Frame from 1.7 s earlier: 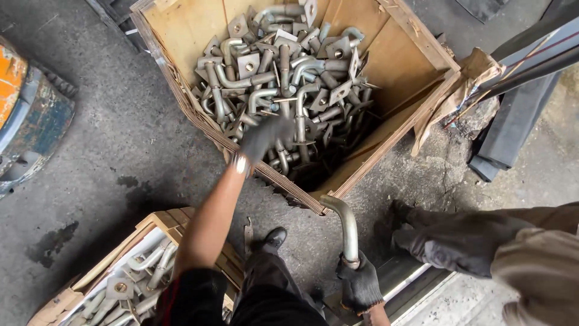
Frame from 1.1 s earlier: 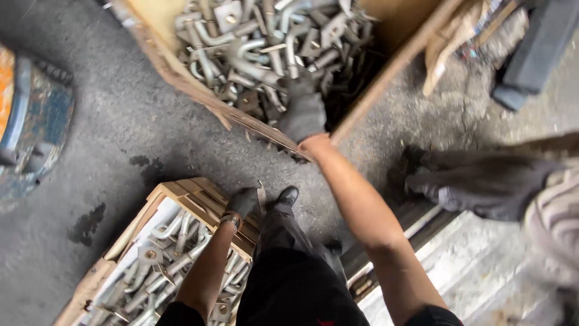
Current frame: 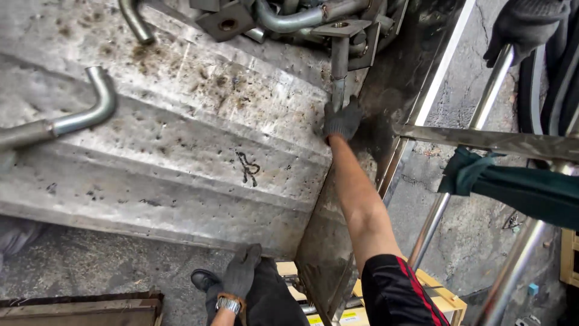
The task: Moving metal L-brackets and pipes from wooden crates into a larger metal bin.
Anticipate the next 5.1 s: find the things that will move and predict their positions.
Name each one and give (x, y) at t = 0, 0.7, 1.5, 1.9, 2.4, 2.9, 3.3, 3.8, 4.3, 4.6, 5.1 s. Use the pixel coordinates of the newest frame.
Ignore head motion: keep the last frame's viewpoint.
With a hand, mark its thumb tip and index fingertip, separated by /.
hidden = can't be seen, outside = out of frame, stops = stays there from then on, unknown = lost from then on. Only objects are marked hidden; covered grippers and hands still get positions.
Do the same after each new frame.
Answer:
L-shaped anchor bolt with square plate: (338, 80) (299, 137) (160, 289) outside outside outside hidden hidden hidden hidden hidden
L-shaped anchor bolt with square plate: (317, 14) (317, 14) (292, 135) (266, 186) outside outside hidden hidden hidden hidden hidden
L-shaped anchor bolt with square plate: hidden hidden hidden hidden hidden hidden hidden (195, 118) (195, 118) (199, 122) (210, 234)
L-shaped anchor bolt with square plate: hidden hidden hidden hidden hidden hidden hidden (221, 126) (221, 126) (223, 128) (275, 214)
left hand: (256, 252)/(257, 250) (243, 218)/(232, 213) (166, 271)/(172, 266) outside outside outside outside outside (197, 150)/(178, 130) (200, 125)/(191, 121) (209, 255)/(202, 254)
right hand: (330, 102)/(353, 97) (283, 145)/(291, 146) (273, 140)/(285, 127) (247, 220)/(257, 211) outside outside outside (252, 242)/(261, 236) (237, 151)/(239, 151) (225, 113)/(226, 124) (274, 195)/(272, 196)

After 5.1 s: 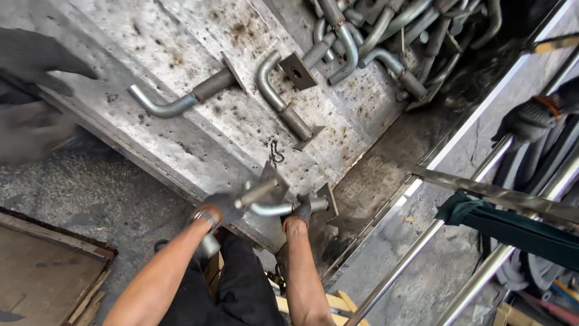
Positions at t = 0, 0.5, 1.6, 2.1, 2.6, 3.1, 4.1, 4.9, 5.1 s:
L-shaped anchor bolt with square plate: (244, 199) outside outside hidden hidden hidden hidden hidden hidden
L-shaped anchor bolt with square plate: (294, 207) (181, 276) hidden hidden hidden hidden hidden hidden hidden
L-shaped anchor bolt with square plate: hidden hidden hidden hidden (320, 90) (298, 96) outside outside hidden
L-shaped anchor bolt with square plate: hidden hidden hidden hidden (323, 135) (329, 131) (162, 264) hidden hidden
left hand: (243, 214)/(233, 212) outside outside outside (189, 280)/(187, 274) (292, 114)/(287, 92) outside outside outside
right hand: (298, 192)/(294, 193) (172, 256)/(175, 260) outside (191, 289)/(196, 289) (272, 200)/(282, 198) (319, 132)/(330, 131) (160, 278)/(169, 267) outside outside

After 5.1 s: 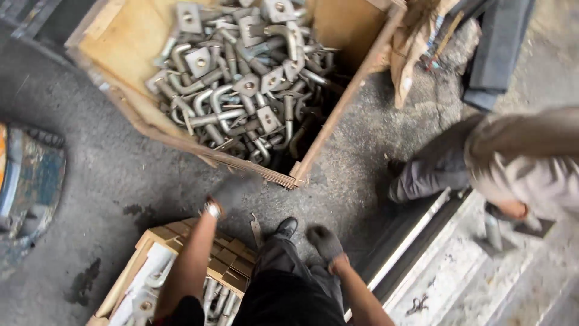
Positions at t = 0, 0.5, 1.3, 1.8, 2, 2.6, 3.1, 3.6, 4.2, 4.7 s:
L-shaped anchor bolt with square plate: hidden hidden outside outside outside (309, 203) (175, 79) hidden hidden hidden
L-shaped anchor bolt with square plate: hidden outside outside outside outside (392, 272) (281, 120) hidden hidden hidden
left hand: (256, 178)/(258, 182) (390, 308)/(379, 297) outside outside outside/(409, 318) (301, 233)/(294, 225) (181, 81)/(174, 82) (339, 226)/(339, 226) outside outside
right hand: (310, 232)/(312, 230) outside outside outside outside (378, 302)/(376, 301) (312, 136)/(318, 122) (357, 289)/(361, 289) outside outside

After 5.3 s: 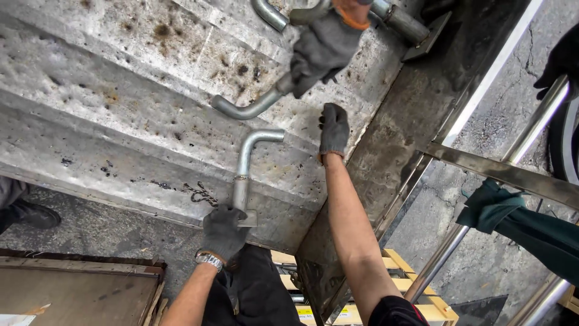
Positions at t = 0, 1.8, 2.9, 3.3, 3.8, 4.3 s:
L-shaped anchor bolt with square plate: (242, 177) outside hidden hidden hidden hidden
L-shaped anchor bolt with square plate: (275, 92) outside hidden hidden hidden hidden
L-shaped anchor bolt with square plate: hidden hidden (251, 165) (263, 145) (262, 173) outside
L-shaped anchor bolt with square plate: hidden hidden (308, 199) (317, 171) (317, 176) (276, 211)
left hand: (247, 230)/(244, 214) outside outside (253, 218)/(250, 194) (253, 218)/(247, 212) outside
right hand: (329, 107)/(328, 107) outside (252, 267)/(262, 264) (308, 184)/(330, 189) (303, 183)/(309, 190) (249, 248)/(254, 252)

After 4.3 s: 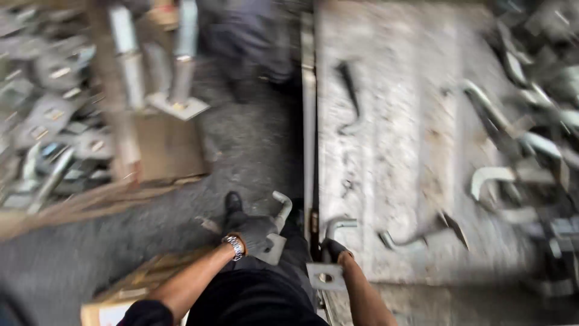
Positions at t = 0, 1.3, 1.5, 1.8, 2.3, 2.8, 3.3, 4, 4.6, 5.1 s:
L-shaped anchor bolt with square plate: (329, 246) (73, 125) (73, 125) (73, 125) (73, 125) (73, 125) (73, 125) (73, 125) (73, 125) hidden
L-shaped anchor bolt with square plate: hidden (408, 174) (408, 174) (408, 174) (412, 170) (342, 192) (170, 208) outside hidden hidden
L-shaped anchor bolt with square plate: (421, 236) (421, 236) (421, 236) (421, 236) (418, 228) (358, 242) (309, 209) (124, 196) outside hidden
left hand: (264, 244)/(265, 235) (133, 191)/(136, 195) (227, 216)/(228, 217) (295, 220)/(293, 219) (400, 190)/(391, 178) (323, 206)/(313, 203) (171, 241)/(168, 245) outside (85, 254)/(99, 250) (160, 214)/(166, 214)
right hand: (319, 241)/(318, 246) (260, 228)/(265, 228) (315, 232)/(313, 236) (344, 240)/(344, 245) (412, 225)/(415, 236) (349, 237)/(347, 238) (305, 218)/(308, 221) (138, 215)/(141, 204) outside (213, 208)/(222, 203)

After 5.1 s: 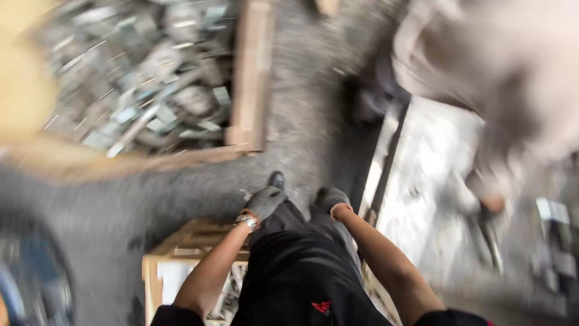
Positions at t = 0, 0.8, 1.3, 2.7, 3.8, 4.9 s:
L-shaped anchor bolt with square plate: hidden (493, 247) (474, 250) (119, 168) hidden hidden
L-shaped anchor bolt with square plate: hidden (540, 288) (533, 291) (205, 85) hidden hidden
left hand: (284, 195)/(281, 195) (476, 248)/(474, 237) (475, 254)/(470, 243) (134, 216)/(139, 217) (354, 202)/(346, 198) (424, 233)/(413, 228)
right hand: (314, 198)/(319, 195) (472, 275)/(459, 272) (521, 279)/(511, 281) (208, 143)/(218, 137) (362, 252)/(357, 255) (432, 241)/(424, 243)

